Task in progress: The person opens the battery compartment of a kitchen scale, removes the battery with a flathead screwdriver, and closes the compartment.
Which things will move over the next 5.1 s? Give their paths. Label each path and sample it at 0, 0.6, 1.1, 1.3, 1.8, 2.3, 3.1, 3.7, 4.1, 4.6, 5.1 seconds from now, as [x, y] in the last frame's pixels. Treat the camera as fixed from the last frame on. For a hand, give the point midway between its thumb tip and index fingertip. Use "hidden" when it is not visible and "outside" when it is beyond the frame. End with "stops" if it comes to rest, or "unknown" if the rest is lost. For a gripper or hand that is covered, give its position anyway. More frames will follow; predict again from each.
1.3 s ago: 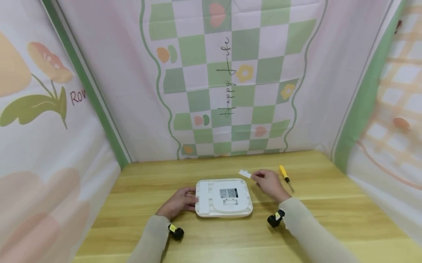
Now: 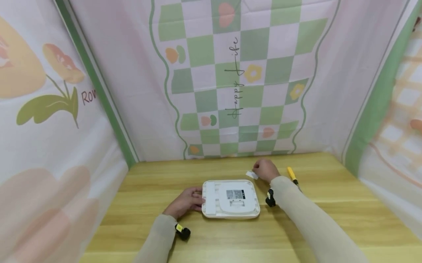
small white battery cover: [252, 175] [251, 175] [252, 172] [252, 172] [252, 171] [252, 174] [250, 179] [248, 187] [246, 191] [242, 196] [238, 200]
right hand: [262, 169] [262, 173] [263, 169] [263, 168] [260, 170] [260, 174] [259, 179] [256, 186] [253, 191] [249, 196] [246, 199]

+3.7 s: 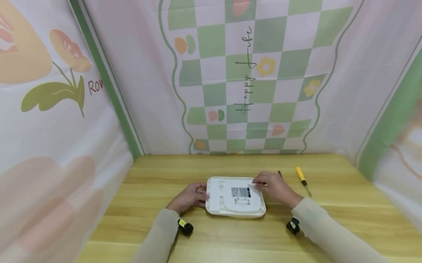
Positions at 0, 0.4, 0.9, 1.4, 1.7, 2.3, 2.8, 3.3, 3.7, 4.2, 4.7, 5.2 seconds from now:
small white battery cover: [254, 186] [252, 190] [248, 195] [243, 199] [241, 200] [240, 200] [240, 203] stops
right hand: [262, 186] [259, 190] [256, 195] [252, 199] [250, 201] [248, 202] [249, 204] [248, 204] [249, 205] [249, 205] [249, 200] [249, 200]

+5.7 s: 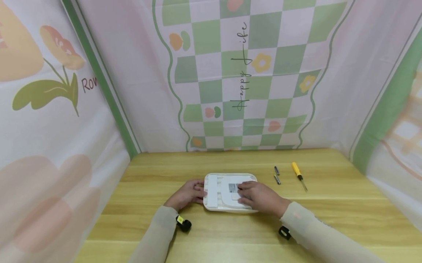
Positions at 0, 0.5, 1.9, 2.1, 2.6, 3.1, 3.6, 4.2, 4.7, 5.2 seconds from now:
right hand: [247, 196] [247, 197] [264, 184] [266, 182] [267, 183] [265, 188] [262, 192] [263, 187] [265, 183] [266, 180]

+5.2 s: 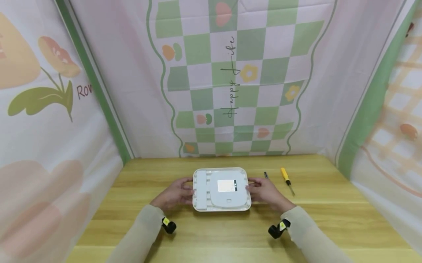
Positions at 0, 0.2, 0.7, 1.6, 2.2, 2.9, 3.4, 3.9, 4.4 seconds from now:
white and yellow kitchen scale: [222, 190] [221, 189] [222, 189] [221, 188] [221, 187] [221, 191] [221, 193] [221, 195] [220, 199]
left hand: [204, 186] [204, 185] [203, 184] [204, 185] [204, 187] [203, 193] [204, 195] [207, 197] [206, 201]
right hand: [255, 183] [256, 183] [255, 183] [256, 184] [255, 185] [254, 190] [253, 192] [252, 195] [252, 200]

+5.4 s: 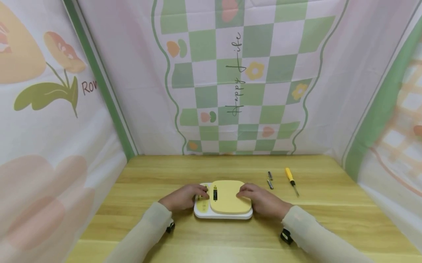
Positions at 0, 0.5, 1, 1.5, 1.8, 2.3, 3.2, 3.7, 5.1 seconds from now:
left hand: [210, 199] [211, 200] [210, 200] [209, 185] [210, 183] [212, 185] [212, 187] [210, 187] [207, 191]
right hand: [252, 197] [251, 196] [253, 197] [259, 200] [261, 203] [258, 212] [254, 214] [253, 213] [255, 207]

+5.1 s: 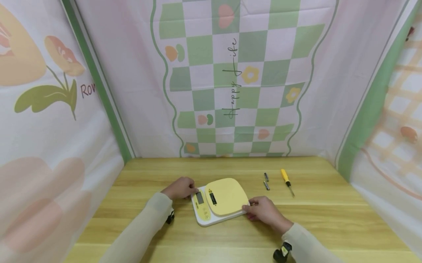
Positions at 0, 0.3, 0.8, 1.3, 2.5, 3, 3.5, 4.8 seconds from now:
left hand: [204, 192] [204, 193] [204, 194] [203, 195] [202, 199] [202, 199] [202, 202] [207, 209]
right hand: [252, 207] [252, 206] [253, 205] [253, 201] [253, 196] [252, 193] [250, 190] [246, 182]

